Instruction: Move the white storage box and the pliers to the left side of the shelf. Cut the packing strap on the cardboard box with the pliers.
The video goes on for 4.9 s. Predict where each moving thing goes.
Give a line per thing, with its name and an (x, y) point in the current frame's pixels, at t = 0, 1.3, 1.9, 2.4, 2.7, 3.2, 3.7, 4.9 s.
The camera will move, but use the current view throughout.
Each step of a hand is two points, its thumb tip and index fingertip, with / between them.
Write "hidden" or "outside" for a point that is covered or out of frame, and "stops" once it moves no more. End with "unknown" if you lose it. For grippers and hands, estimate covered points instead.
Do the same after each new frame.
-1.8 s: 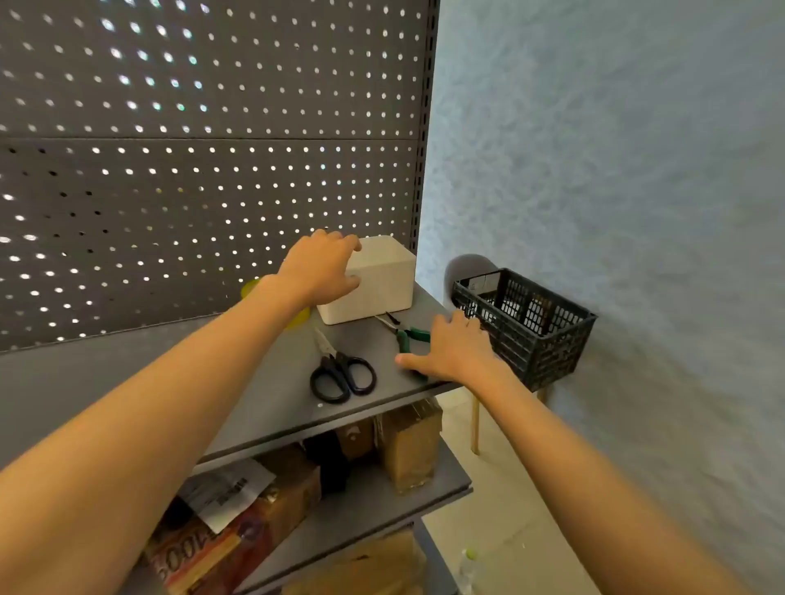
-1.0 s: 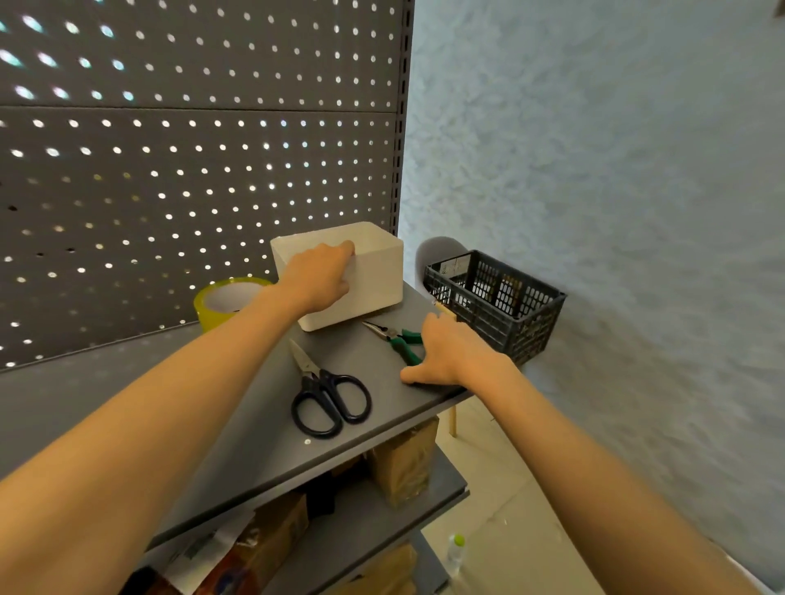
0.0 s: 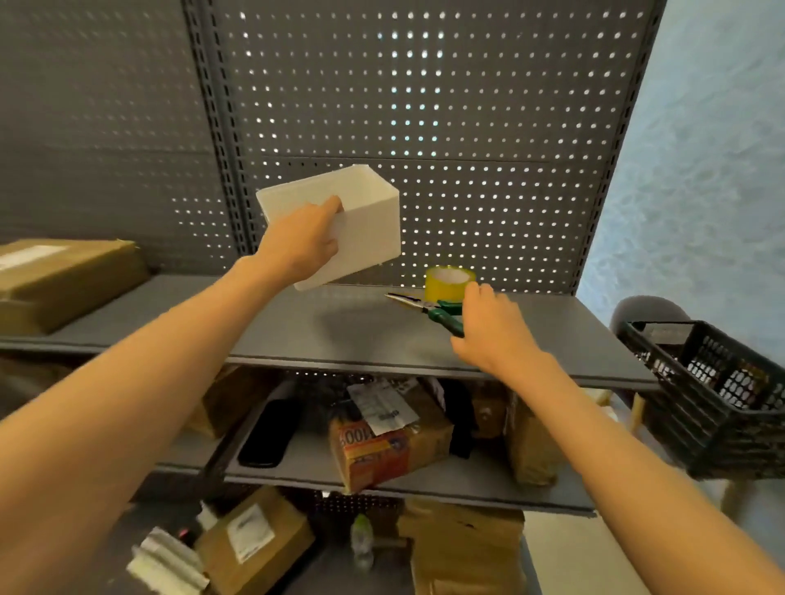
white plastic storage box: (336, 224) outside outside outside outside outside outside outside
green-handled needle-nose pliers: (434, 312) (7, 262) (27, 220) (38, 223) (31, 227) (35, 237) outside outside
left hand: (333, 233)/(333, 211) outside outside outside outside outside outside outside
right hand: (449, 332)/(465, 300) (8, 277)/(27, 246) (20, 230)/(45, 208) (28, 233)/(53, 213) (22, 239)/(46, 220) (23, 248)/(50, 229) outside outside

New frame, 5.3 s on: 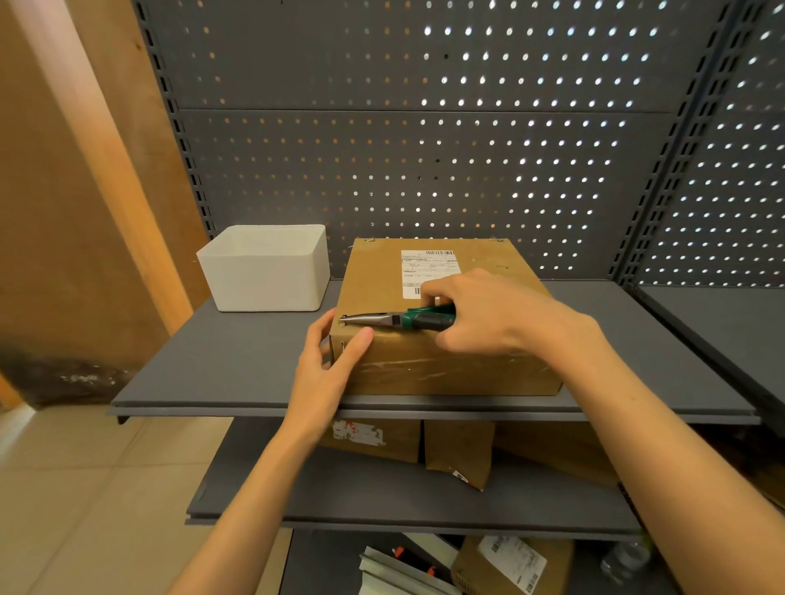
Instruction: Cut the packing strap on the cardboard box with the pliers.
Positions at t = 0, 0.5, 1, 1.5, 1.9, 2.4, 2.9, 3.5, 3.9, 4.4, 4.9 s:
green-handled needle-nose pliers: (406, 319) (407, 314) (412, 279) (414, 269) (362, 234) (304, 213) (319, 215) (466, 235) (591, 288) (616, 328) (622, 335)
thin metal wire pin: (342, 326) (341, 324) (350, 278) (354, 258) (313, 223) (269, 214) hidden hidden hidden hidden hidden
left hand: (366, 335)/(344, 301) (366, 337)/(346, 302) (361, 335)/(342, 302) (362, 330)/(342, 302) (340, 319)/(339, 304) (269, 300)/(261, 294) (287, 298)/(282, 293) (463, 308)/(457, 293) (563, 337)/(538, 301) stops
right hand: (436, 332)/(426, 320) (436, 326)/(432, 321) (435, 299)/(442, 299) (433, 297)/(436, 295) (383, 259)/(386, 249) (316, 234)/(333, 215) (331, 237)/(348, 203) (474, 263)/(494, 232) (610, 322)/(624, 283) (639, 358)/(648, 326) (647, 365)/(650, 332)

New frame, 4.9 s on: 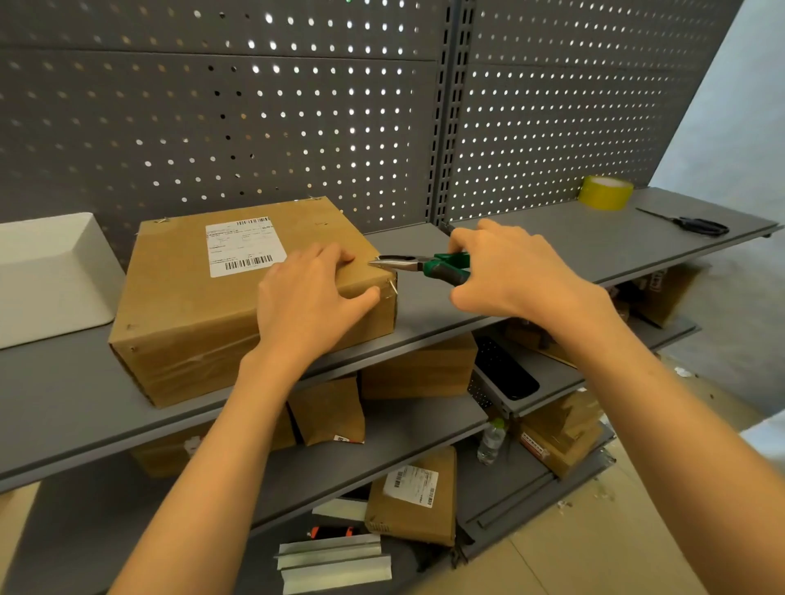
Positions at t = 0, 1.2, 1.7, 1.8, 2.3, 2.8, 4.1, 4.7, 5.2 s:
green-handled needle-nose pliers: (428, 264) (414, 259) (395, 222) (393, 220) (286, 200) (115, 190) (204, 200) (215, 210) (209, 215)
thin metal wire pin: (389, 278) (376, 259) (357, 217) (356, 215) (243, 191) (79, 197) hidden hidden hidden
left hand: (379, 278)/(352, 250) (377, 278)/(351, 251) (378, 279)/(353, 252) (379, 280)/(355, 251) (218, 251)/(198, 245) (26, 281)/(5, 281) (147, 244)/(127, 236) (160, 235)/(162, 248) (164, 232)/(179, 236)
right hand: (449, 283)/(448, 255) (438, 276)/(437, 267) (419, 247)/(417, 234) (418, 246)/(414, 230) (312, 226)/(311, 208) (154, 215)/(156, 204) (221, 219)/(229, 192) (224, 221)/(240, 198) (209, 222)/(225, 206)

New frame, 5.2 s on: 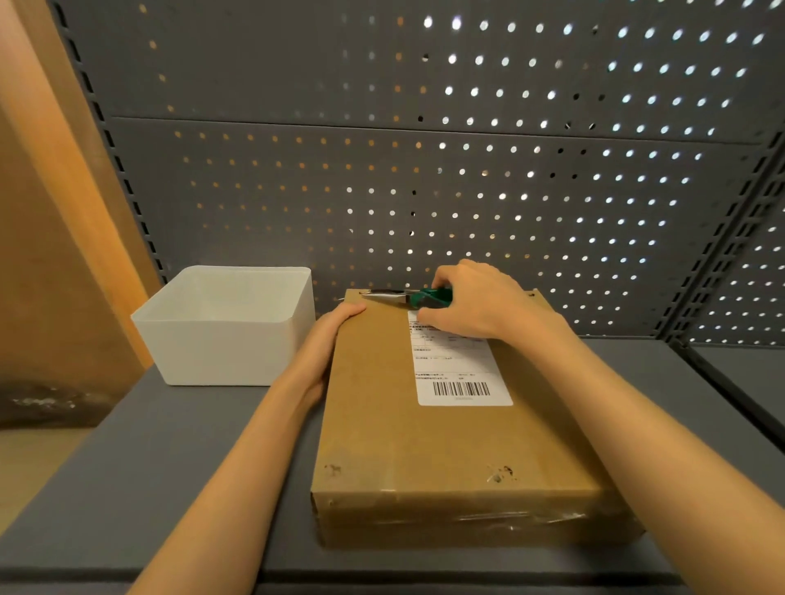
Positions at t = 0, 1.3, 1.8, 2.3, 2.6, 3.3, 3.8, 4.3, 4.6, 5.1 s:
green-handled needle-nose pliers: (415, 297) (411, 299) (412, 301) (418, 301) (427, 290) (417, 271) (324, 252) (324, 256) (468, 268) (606, 311)
thin metal wire pin: (363, 293) (363, 293) (361, 294) (363, 294) (356, 275) (342, 248) (252, 242) hidden hidden hidden
left hand: (366, 304)/(381, 315) (363, 302)/(372, 309) (362, 303)/(373, 313) (364, 303)/(374, 316) (364, 304)/(373, 316) (367, 302)/(378, 309) (327, 319)/(325, 304) (312, 311)/(315, 309) (413, 288)/(411, 282) (486, 290)/(456, 284)
right hand: (415, 308)/(431, 287) (411, 305)/(429, 291) (412, 306)/(430, 296) (417, 307)/(435, 299) (428, 301)/(452, 307) (413, 285)/(432, 286) (321, 264)/(348, 260) (318, 266)/(345, 251) (461, 278)/(487, 266) (600, 320)/(628, 294)

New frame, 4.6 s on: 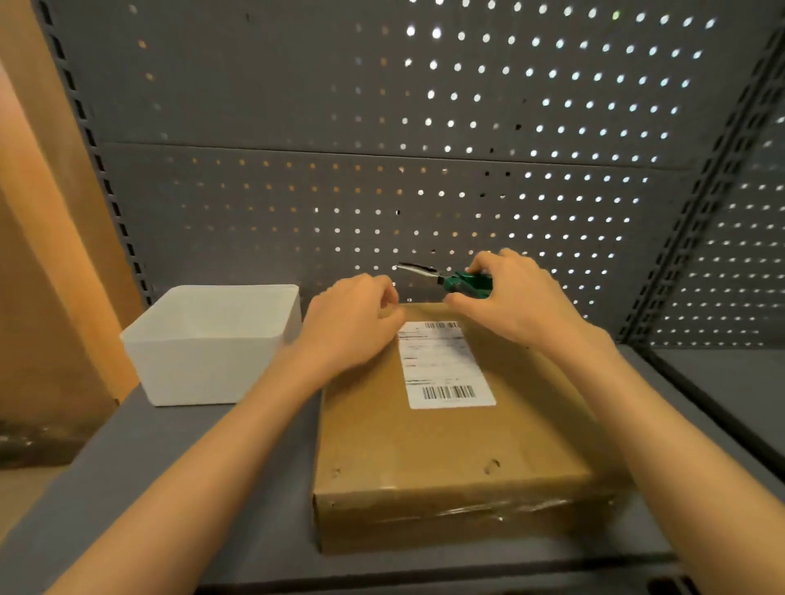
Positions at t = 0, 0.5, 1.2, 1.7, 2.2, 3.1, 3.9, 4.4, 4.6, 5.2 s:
green-handled needle-nose pliers: (450, 281) (575, 318) (551, 317) (551, 315) (554, 316) (555, 317) (549, 317) stops
left hand: (400, 301)/(398, 295) (467, 302)/(438, 297) (466, 301)/(443, 314) stops
right hand: (444, 291)/(467, 279) (571, 326)/(594, 302) (547, 322)/(568, 297) (549, 321)/(564, 293) (549, 323)/(566, 296) (571, 345)/(595, 324) (552, 326)/(572, 309) (554, 331)/(578, 314) (551, 329)/(575, 313) (565, 347)/(593, 333)

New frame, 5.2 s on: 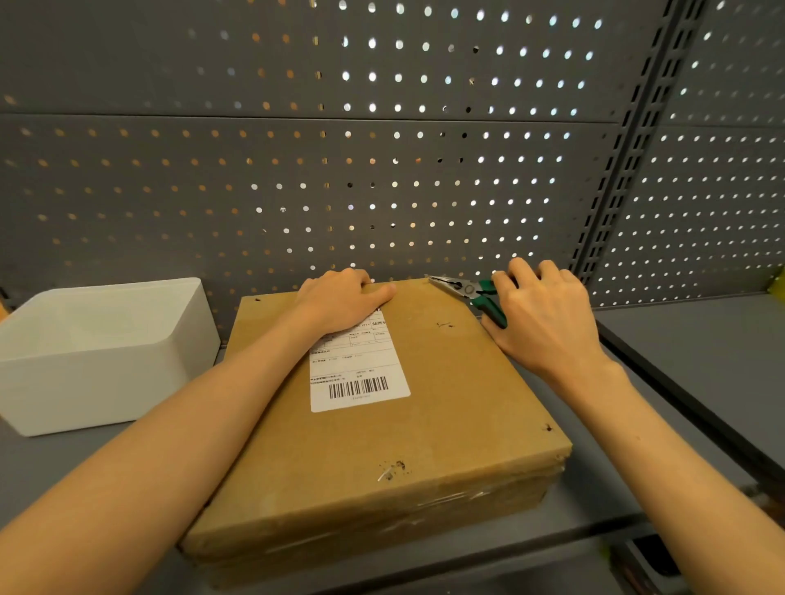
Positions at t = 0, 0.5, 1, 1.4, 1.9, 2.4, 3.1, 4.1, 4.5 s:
green-handled needle-nose pliers: (477, 294) (477, 289) (475, 290) (416, 286) (480, 275) (418, 254) (175, 272) (459, 298) (457, 347)
thin metal wire pin: (429, 277) (427, 275) (425, 273) (424, 262) (423, 247) (352, 232) hidden hidden hidden
left hand: (391, 279)/(372, 296) (392, 278)/(372, 295) (393, 279)/(373, 292) (390, 281)/(375, 289) (393, 279)/(367, 296) (322, 278)/(312, 276) (47, 367)/(55, 365) (363, 343)/(354, 325) (375, 452)/(360, 398)
right hand: (494, 320)/(520, 303) (476, 302)/(502, 276) (475, 300)/(503, 286) (428, 305)/(447, 276) (475, 295)/(495, 269) (415, 274)/(425, 257) (166, 290)/(206, 270) (450, 315)/(466, 294) (453, 377)/(447, 335)

